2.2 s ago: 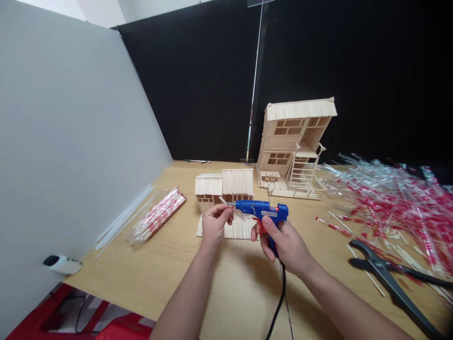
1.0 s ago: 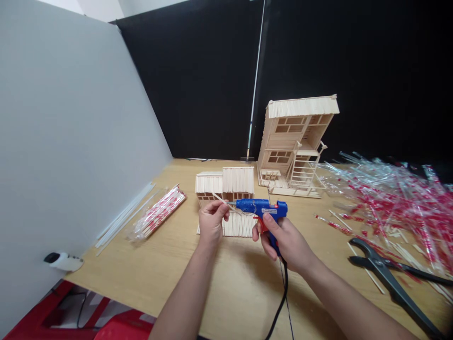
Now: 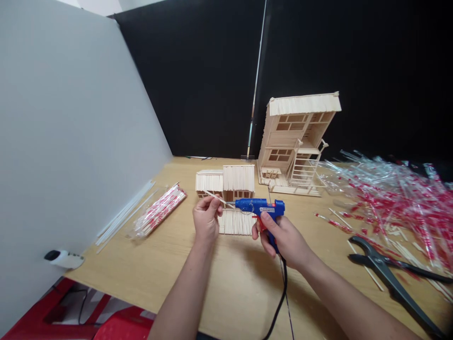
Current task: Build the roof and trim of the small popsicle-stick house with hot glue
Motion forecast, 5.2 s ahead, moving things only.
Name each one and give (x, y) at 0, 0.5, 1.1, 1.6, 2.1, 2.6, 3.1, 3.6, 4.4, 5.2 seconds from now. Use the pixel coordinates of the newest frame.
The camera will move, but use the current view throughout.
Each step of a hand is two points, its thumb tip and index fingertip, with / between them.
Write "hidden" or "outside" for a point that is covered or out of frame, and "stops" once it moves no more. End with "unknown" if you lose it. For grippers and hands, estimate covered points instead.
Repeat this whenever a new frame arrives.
blue hot glue gun: (262, 208) (261, 208) (261, 209) (261, 209) (247, 255) (252, 253) stops
thin wooden stick: (217, 197) (211, 196) (209, 196) (208, 196) (207, 194) (231, 187) (239, 188) (241, 187) (241, 175) (239, 167)
left hand: (220, 199)/(217, 198) (214, 197)/(211, 197) (212, 196)/(210, 197) (210, 196)/(208, 197) (206, 193)/(206, 193) (227, 183)/(226, 184) (229, 186)/(231, 186) (231, 184)/(231, 186) (227, 180)/(226, 184) (221, 168)/(222, 167)
right hand: (261, 212)/(259, 233) (260, 213)/(259, 236) (260, 213)/(259, 236) (260, 213)/(258, 238) (241, 257)/(256, 274) (252, 221)/(254, 222) (256, 197)/(252, 197) (258, 194)/(254, 194) (261, 171)/(258, 175) (257, 168)/(256, 172)

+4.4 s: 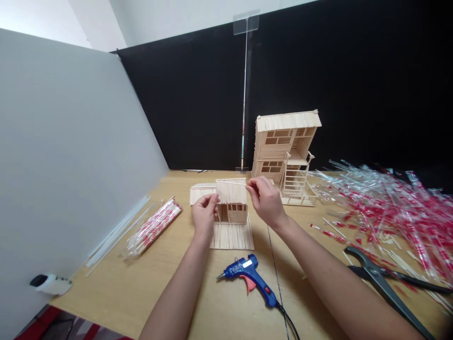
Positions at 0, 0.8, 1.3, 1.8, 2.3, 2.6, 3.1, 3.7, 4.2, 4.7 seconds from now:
thin wooden stick: (232, 189) (231, 181) stops
left hand: (219, 194)/(218, 198) (214, 182)/(216, 181) (214, 182)/(216, 182) (214, 182)/(216, 182) (214, 182)/(216, 182) (214, 182)/(216, 181) (214, 182)/(216, 182) (220, 181)/(222, 178) (218, 178)/(219, 177) (217, 178)/(218, 179)
right hand: (251, 185)/(248, 189) (247, 182)/(247, 186) (248, 181)/(248, 184) (247, 180)/(247, 184) (247, 180)/(247, 183) (247, 179)/(247, 183) (246, 179)/(248, 182) (246, 176)/(249, 178) (243, 176)/(245, 179) (243, 176)/(245, 179)

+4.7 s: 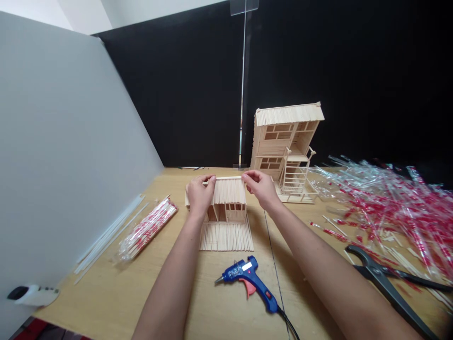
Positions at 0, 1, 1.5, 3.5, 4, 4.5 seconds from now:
small wooden stick house: (222, 210) (222, 210) (222, 210) (220, 210) (216, 206) (220, 200)
left hand: (214, 177)/(215, 177) (212, 177)/(213, 177) (210, 177)/(210, 176) (199, 250)/(193, 253) (196, 227)/(189, 230) (201, 205)/(196, 209)
right hand: (242, 175)/(243, 177) (242, 175)/(244, 177) (243, 174)/(244, 178) (248, 216)/(243, 201) (245, 210)/(243, 192) (248, 220)/(244, 205)

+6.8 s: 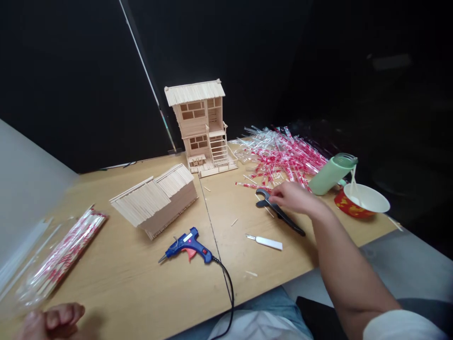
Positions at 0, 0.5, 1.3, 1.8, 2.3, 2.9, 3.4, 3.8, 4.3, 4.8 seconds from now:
thin wooden stick: hidden (252, 215) (205, 229) (146, 217) (132, 198) (132, 194) stops
right hand: (272, 199)/(275, 205) (270, 216)/(268, 220) (227, 224)/(230, 230) (170, 206)/(171, 210) (155, 187)/(157, 191) (154, 183)/(155, 186) stops

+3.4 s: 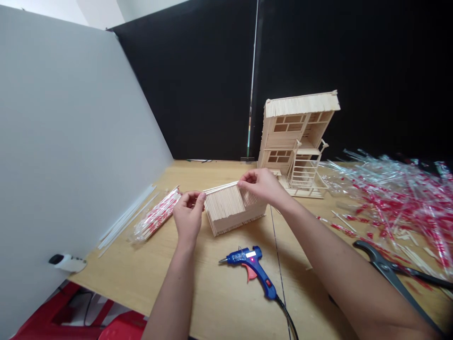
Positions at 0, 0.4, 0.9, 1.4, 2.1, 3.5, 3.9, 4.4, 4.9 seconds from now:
blue hot glue gun: (252, 260) (252, 260) (252, 260) (252, 260) (252, 260) (253, 261) (279, 242) (284, 269) (281, 271)
thin wooden stick: (222, 188) (222, 188) (222, 188) (221, 188) (221, 189) (215, 256) (211, 265) (236, 267) (235, 269)
left hand: (205, 193)/(203, 197) (205, 193)/(203, 196) (205, 194)/(203, 197) (205, 193)/(203, 196) (203, 194)/(202, 197) (221, 261)/(221, 260) (213, 265)/(215, 265) (240, 267)/(238, 270) (239, 271)/(236, 273)
right hand: (239, 184)/(240, 186) (239, 185)/(240, 187) (239, 186)/(240, 187) (238, 185)/(240, 187) (240, 185)/(241, 187) (258, 274)/(261, 268) (269, 264)/(269, 257) (290, 286)/(268, 289) (281, 288)/(267, 291)

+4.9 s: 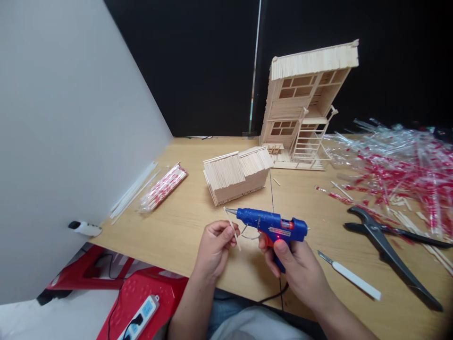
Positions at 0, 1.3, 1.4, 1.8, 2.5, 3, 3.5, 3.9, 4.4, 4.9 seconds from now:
blue hot glue gun: (275, 228) (276, 233) (276, 233) (278, 234) (276, 235) (274, 236) (274, 237) (275, 237) (277, 237) (259, 237)
thin wooden stick: (232, 228) (226, 219) (226, 219) (225, 217) (222, 216) (219, 214) (212, 210) (208, 208) (205, 206) (206, 192)
left hand: (236, 228)/(234, 231) (229, 219)/(228, 222) (229, 219)/(229, 221) (228, 217)/(227, 217) (226, 217)/(224, 217) (222, 214)/(221, 218) (217, 211)/(217, 214) (214, 209)/(215, 211) (208, 207)/(209, 209) (211, 193)/(210, 194)
right hand: (273, 238)/(260, 243) (273, 245)/(264, 251) (273, 245)/(264, 252) (276, 247)/(265, 253) (273, 249)/(265, 259) (271, 248)/(266, 262) (272, 250)/(270, 269) (272, 249)/(269, 267) (275, 251)/(271, 270) (260, 239)/(262, 256)

